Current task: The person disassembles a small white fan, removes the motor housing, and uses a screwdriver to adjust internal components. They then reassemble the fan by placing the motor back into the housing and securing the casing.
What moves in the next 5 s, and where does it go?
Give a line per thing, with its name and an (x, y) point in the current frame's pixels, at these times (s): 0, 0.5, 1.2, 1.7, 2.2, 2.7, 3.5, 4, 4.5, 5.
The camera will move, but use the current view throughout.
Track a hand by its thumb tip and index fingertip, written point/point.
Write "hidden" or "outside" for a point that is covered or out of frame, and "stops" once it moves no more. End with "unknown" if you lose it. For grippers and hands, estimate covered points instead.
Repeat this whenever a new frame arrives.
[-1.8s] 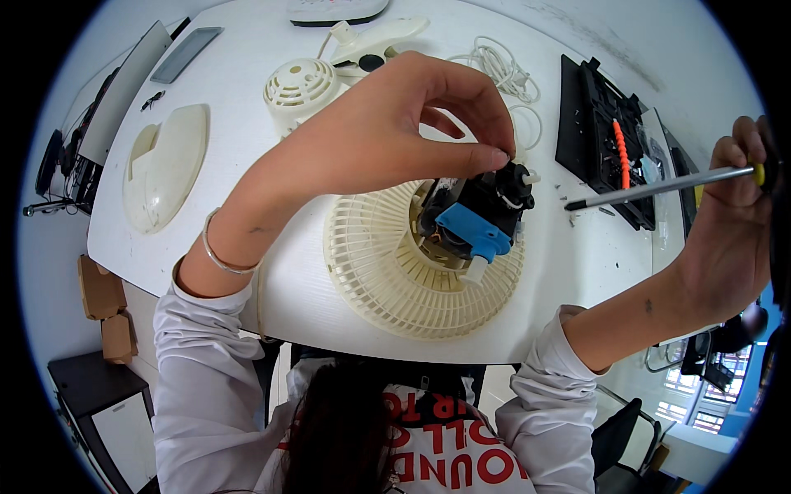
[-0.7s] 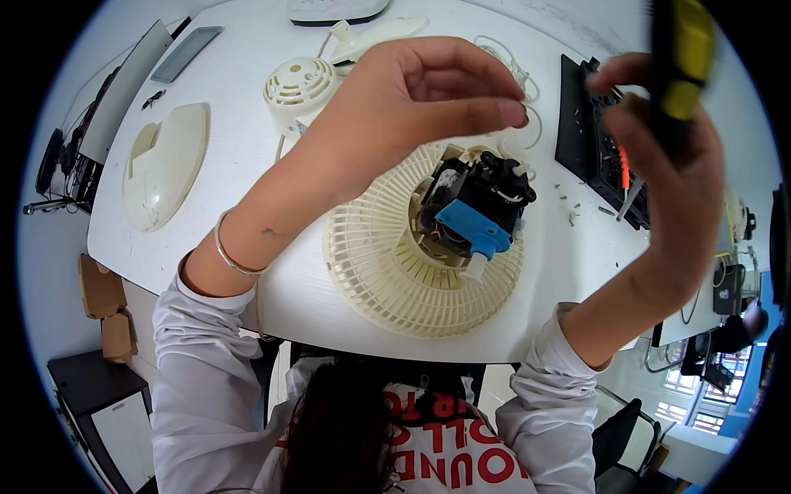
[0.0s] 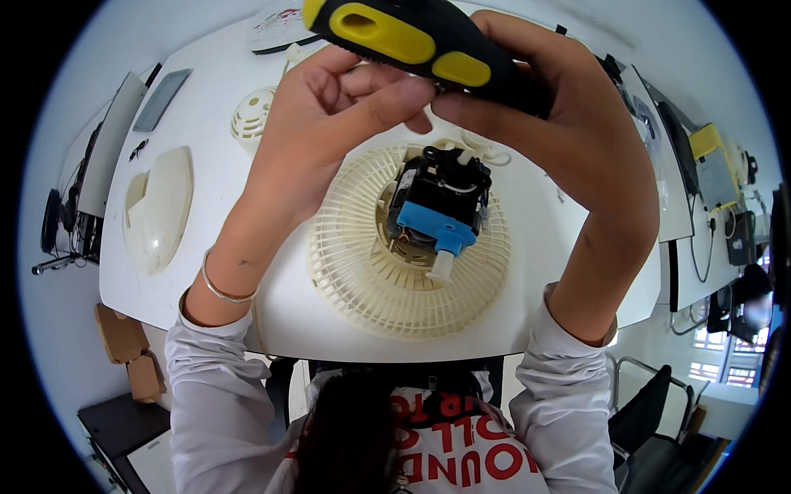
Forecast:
black and yellow screwdriver: (439, 52) (546, 131) (541, 144) (555, 139) (574, 132) (598, 124) (587, 83) (627, 97) (722, 272) (721, 436)
cream plastic fan clamp base: (297, 53) (297, 53) (297, 53) (297, 53) (297, 53) (297, 53) (297, 53) (297, 53) (340, 82) (370, 63)
left hand: (415, 94)/(424, 74) (418, 206)/(425, 164) (386, 207)/(403, 165) (379, 203)/(397, 168) (383, 207)/(379, 168) (366, 219)/(376, 182) (404, 201)/(418, 170) (285, 70)/(291, 40) (321, 119)/(318, 94) (349, 81)/(328, 47)
right hand: (468, 99)/(425, 46) (550, 148)/(554, 126) (555, 164)/(556, 140) (625, 121)/(630, 97) (635, 122)/(637, 97) (619, 110)/(619, 84) (607, 80)/(602, 59) (657, 86)/(653, 57) unknown

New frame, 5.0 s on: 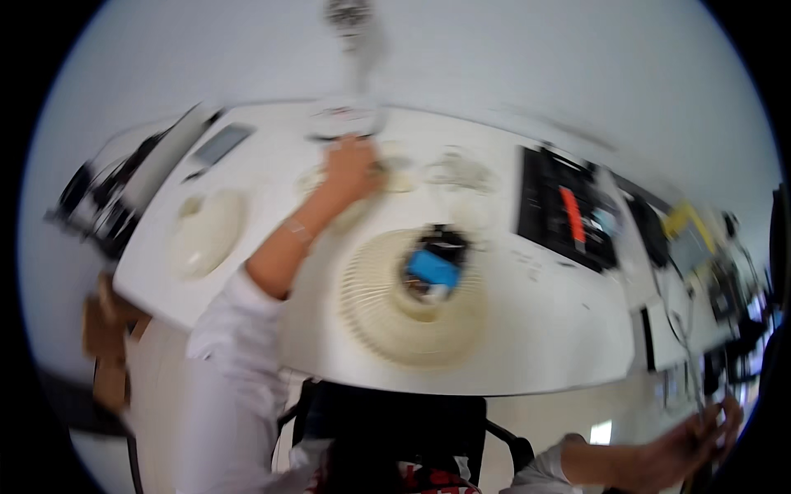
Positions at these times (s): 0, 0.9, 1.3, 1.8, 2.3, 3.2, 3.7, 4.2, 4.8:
black and yellow screwdriver: (702, 414) (630, 432) (611, 489) outside outside outside outside outside outside
cream plastic fan clamp base: (391, 168) (340, 96) (336, 153) (342, 423) (340, 439) (348, 450) (332, 481) outside outside
left hand: (374, 180)/(362, 150) (325, 92)/(326, 74) (296, 194)/(338, 173) (295, 451)/(349, 437) (302, 483)/(359, 467) (298, 485)/(356, 491) outside outside outside/(180, 483)

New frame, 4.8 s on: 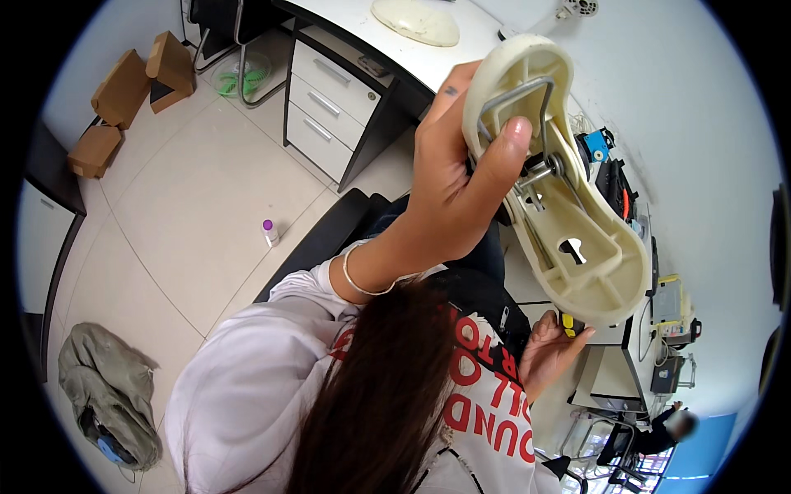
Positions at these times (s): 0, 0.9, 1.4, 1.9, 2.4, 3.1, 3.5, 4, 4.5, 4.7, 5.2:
black and yellow screwdriver: (569, 322) (567, 342) (558, 368) (546, 335) (549, 307) (587, 355) (571, 333) (601, 289) (594, 267) (598, 267) (605, 304)
cream plastic fan clamp base: (550, 183) (552, 187) (540, 189) (553, 189) (574, 256) (570, 327) (557, 282) (552, 203) (531, 173) (534, 170) (561, 193)
left hand: (514, 128)/(521, 73) (510, 126)/(527, 98) (504, 140)/(519, 98) (522, 150)/(519, 106) (558, 225)/(583, 185) (561, 315)/(588, 303) (542, 281)/(564, 255) (548, 225)/(563, 177) (530, 196)/(538, 149) (532, 195)/(539, 149) (550, 217)/(564, 167)
right hand: (597, 333)/(579, 298) (553, 361)/(580, 353) (543, 360)/(572, 365) (557, 385)/(566, 346) (576, 343)/(544, 333) (607, 354)/(595, 340) (582, 333)/(572, 321) (616, 300)/(600, 277) (610, 273)/(598, 254) (616, 277)/(603, 257) (615, 303)/(606, 290)

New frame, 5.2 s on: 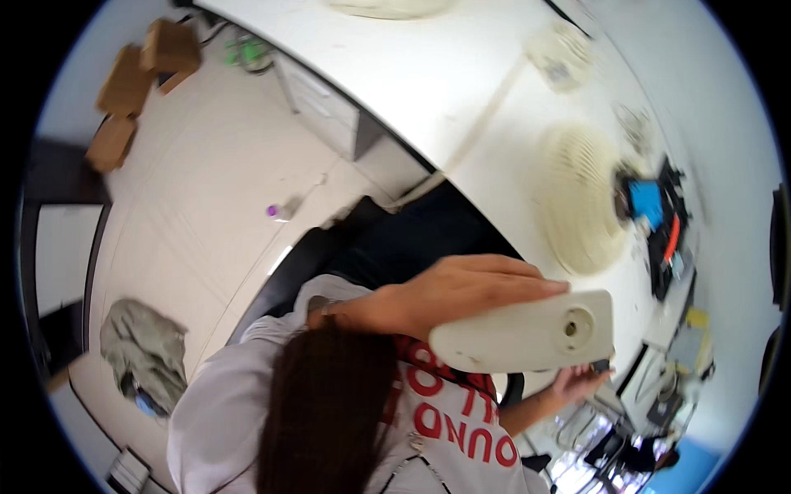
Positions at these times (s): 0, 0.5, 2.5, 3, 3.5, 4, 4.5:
black and yellow screwdriver: (599, 367) (599, 365) hidden hidden (705, 137) (267, 134) (367, 182)
cream plastic fan clamp base: (525, 333) (541, 328) (442, 63) stops
left hand: (510, 341)/(554, 287) (515, 347)/(549, 304) (289, 312)/(269, 284) (291, 335)/(272, 302) (299, 327)/(268, 294) (270, 357)/(261, 348) (271, 369)/(267, 357)

